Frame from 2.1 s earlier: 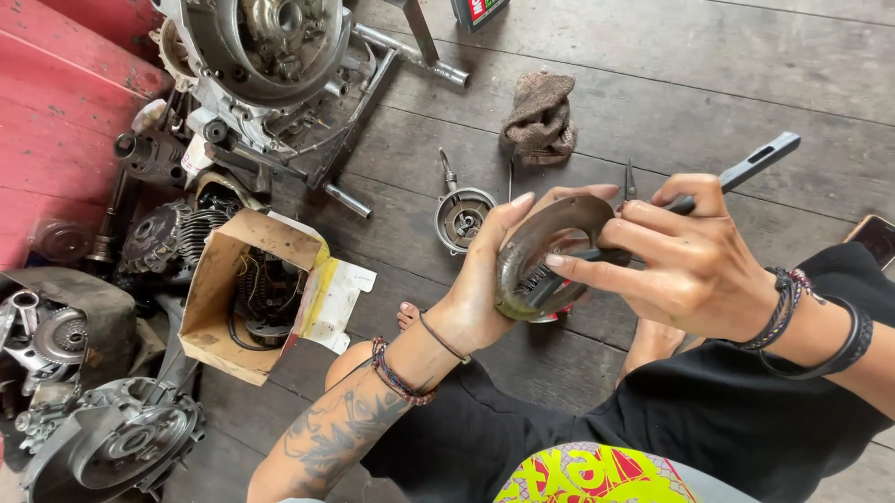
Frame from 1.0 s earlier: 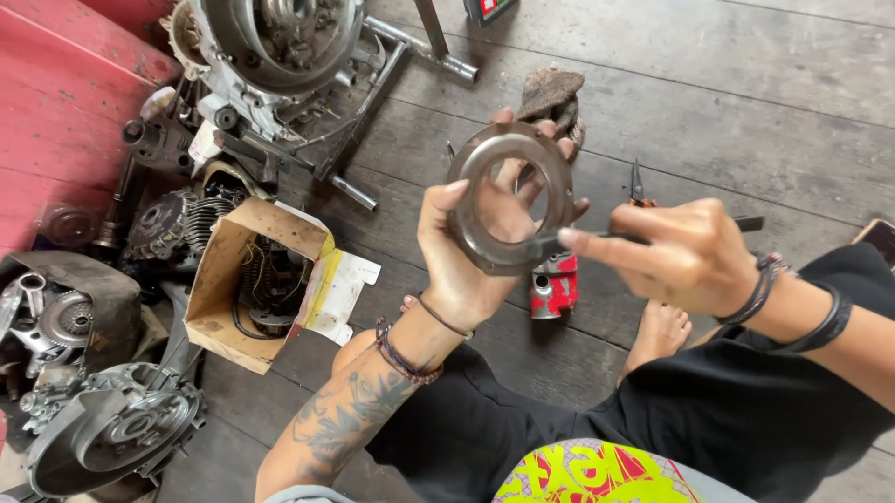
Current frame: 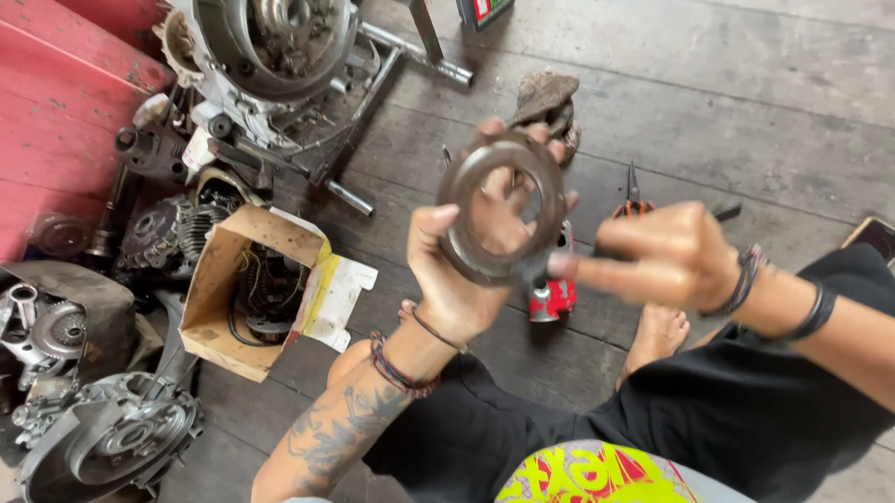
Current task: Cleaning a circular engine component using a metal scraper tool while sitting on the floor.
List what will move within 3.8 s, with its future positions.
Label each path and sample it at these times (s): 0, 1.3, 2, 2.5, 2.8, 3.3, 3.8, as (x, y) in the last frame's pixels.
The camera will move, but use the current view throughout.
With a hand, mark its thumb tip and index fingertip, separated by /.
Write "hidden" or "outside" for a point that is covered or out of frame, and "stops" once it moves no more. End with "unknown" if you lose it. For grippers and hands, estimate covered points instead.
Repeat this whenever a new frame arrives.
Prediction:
dark-handled wire brush: (625, 245) (641, 233) (657, 200) (634, 234) (629, 251) (666, 202) (676, 215)
left hand: (449, 213)/(500, 119) (433, 215)/(492, 120) (444, 210)/(496, 122) (433, 201)/(495, 117) (434, 210)/(498, 115) (430, 220)/(495, 117) (434, 193)/(522, 101)
right hand: (593, 253)/(559, 266) (600, 239)/(565, 245) (639, 199)/(592, 196) (602, 243)/(564, 240) (595, 254)/(556, 257) (645, 202)/(608, 190) (627, 223)/(626, 178)

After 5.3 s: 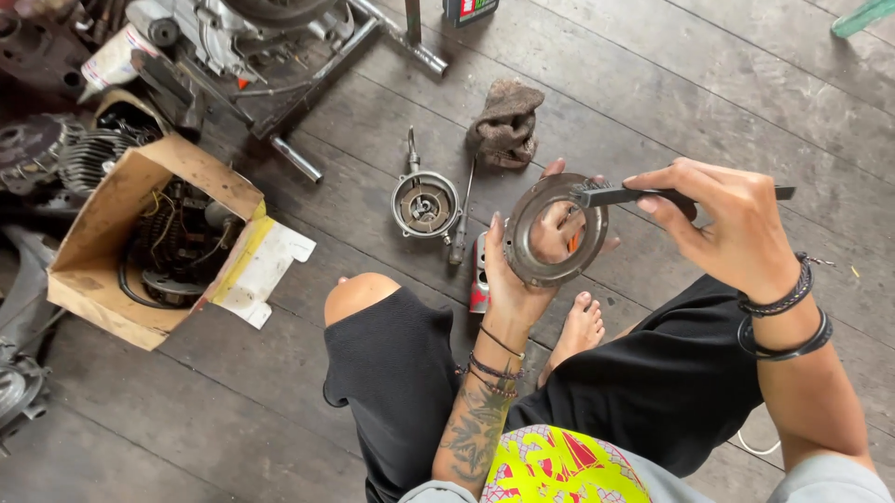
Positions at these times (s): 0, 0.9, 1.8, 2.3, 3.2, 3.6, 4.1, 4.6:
metal ring plate: (555, 229) (582, 237) (555, 226) (532, 220) (570, 237) stops
dark-handled wire brush: (682, 196) (660, 202) (634, 252) (680, 222) (655, 229) (625, 261) (646, 242) (662, 220)
left hand: (499, 209)/(555, 163) (542, 204)/(603, 179) (520, 212)/(563, 164) (486, 232)/(514, 157) (485, 241)/(577, 179) (466, 238)/(568, 177) (480, 228)/(554, 192) (481, 228)/(581, 189)
right hand: (642, 203)/(637, 188) (595, 235)/(608, 241) (589, 265)/(582, 258) (631, 216)/(624, 203) (607, 229)/(603, 206) (585, 266)/(569, 244) (602, 239)/(590, 236) (618, 213)/(615, 199)

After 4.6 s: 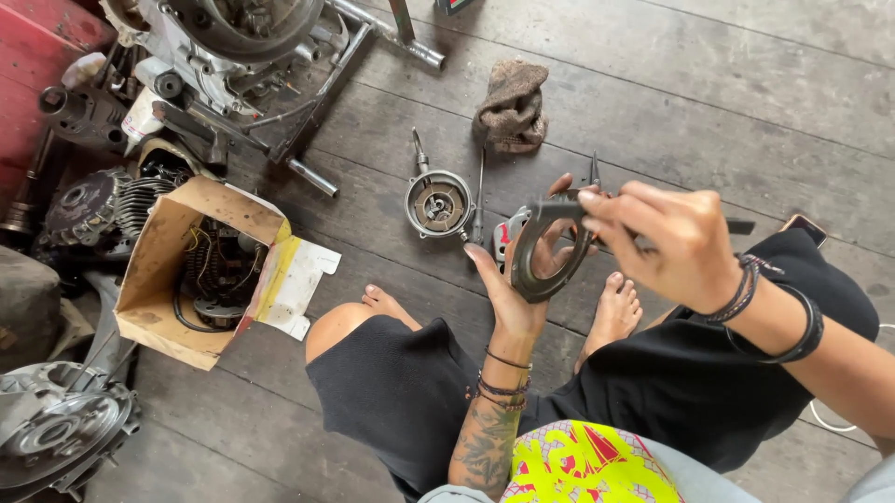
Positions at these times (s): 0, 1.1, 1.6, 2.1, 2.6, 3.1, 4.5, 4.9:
metal ring plate: (552, 246) (534, 252) (542, 260) (556, 260) (542, 267) (542, 263) (489, 252) (488, 253)
dark-handled wire brush: (643, 217) (652, 216) (671, 195) (659, 187) (681, 182) (666, 184) (637, 225) (636, 227)
left hand: (461, 249)/(560, 193) (490, 270)/(527, 207) (521, 285)/(537, 188) (546, 302)/(559, 189) (518, 305)/(535, 205) (526, 307)/(540, 196) (438, 271)/(458, 184) (435, 274)/(454, 186)
right hand: (598, 215)/(590, 202) (607, 211)/(602, 203) (620, 201)/(617, 188) (604, 217)/(607, 212) (625, 214)/(615, 203) (609, 214)/(601, 207) (580, 273)/(584, 265) (588, 275)/(582, 264)

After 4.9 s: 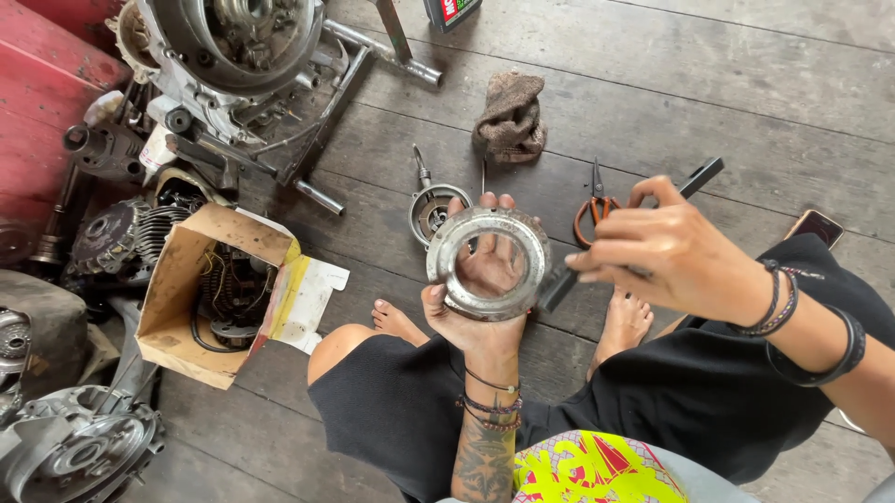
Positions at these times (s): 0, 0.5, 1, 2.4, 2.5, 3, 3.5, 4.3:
metal ring plate: (488, 263) (492, 265) (503, 271) (525, 263) (530, 260) (546, 271) (548, 271) (559, 270)
dark-handled wire brush: (632, 231) (653, 201) (657, 197) (634, 182) (638, 183) (646, 202) (651, 203) (672, 195)
left hand: (436, 285)/(453, 200) (446, 294)/(465, 202) (457, 301)/(486, 208) (464, 282)/(509, 196) (476, 286)/(510, 202) (510, 300)/(554, 217) (513, 301)/(561, 219) (530, 298)/(571, 222)
right hand: (587, 280)/(580, 269) (603, 237)/(591, 227) (603, 225)/(599, 213) (577, 228)/(569, 210) (583, 225)/(573, 208) (559, 271)/(585, 240) (560, 269)/(582, 237) (565, 255)/(598, 234)

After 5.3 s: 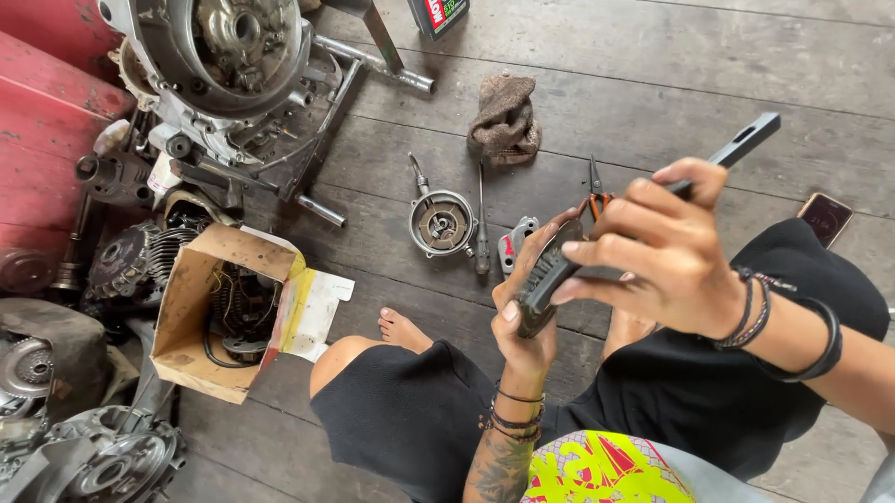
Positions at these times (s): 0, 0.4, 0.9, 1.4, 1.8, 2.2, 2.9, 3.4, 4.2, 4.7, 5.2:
dark-handled wire brush: (647, 215) (684, 176) (653, 226) (637, 227) (663, 198) (638, 236) (648, 200) (643, 234) (648, 220) (640, 239) (647, 217)
left hand: (519, 311)/(564, 225) (521, 302)/(568, 226) (523, 299)/(567, 228) (526, 296)/(569, 222) (534, 300)/(578, 234) (516, 310)/(566, 230) (511, 309)/(553, 227) (530, 315)/(574, 230) (532, 319)/(574, 233) (549, 303)/(575, 235) (505, 336)/(532, 225)
right hand: (549, 291)/(572, 258) (570, 247)/(599, 220) (563, 300)/(579, 265) (590, 285)/(606, 254) (626, 226)/(647, 198) (578, 277)/(593, 245) (592, 244)/(624, 201) (581, 270)/(596, 246) (596, 267)/(611, 227) (569, 292)/(588, 254) (591, 245)/(633, 217)

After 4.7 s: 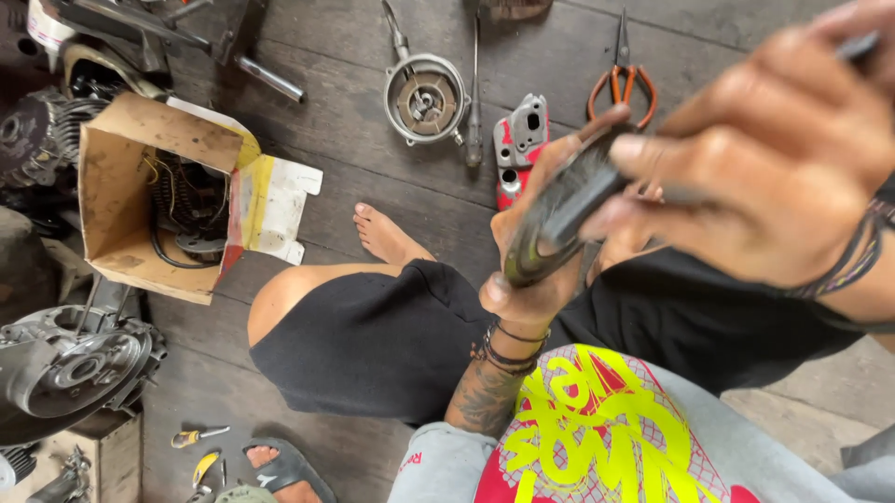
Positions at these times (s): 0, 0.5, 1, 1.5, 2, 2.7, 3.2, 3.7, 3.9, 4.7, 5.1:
metal ring plate: (566, 207) (539, 197) (545, 187) (559, 196) (553, 199) (567, 196) (570, 197) (560, 195) (562, 193) stops
dark-handled wire brush: (706, 140) (713, 97) (699, 149) (707, 149) (698, 153) (701, 182) (697, 162) (680, 186) (688, 190) (691, 184) (702, 160)
left hand: (561, 236)/(605, 128) (500, 273)/(545, 118) (499, 260)/(539, 125) (527, 269)/(594, 105) (520, 267)/(557, 142) (614, 236)/(569, 138) (533, 276)/(583, 145) (484, 258)/(579, 137) (532, 240)/(585, 140) (526, 255)/(577, 135) (534, 254)/(581, 133)
right hand: (588, 215)/(622, 159) (623, 140)/(692, 97) (609, 161)/(675, 149) (619, 159)/(672, 135) (624, 171)/(654, 142) (625, 173)/(662, 151) (627, 169)/(672, 142) (600, 204)/(633, 174) (587, 221)/(623, 194) (590, 225)/(641, 200) (620, 166)/(674, 150)

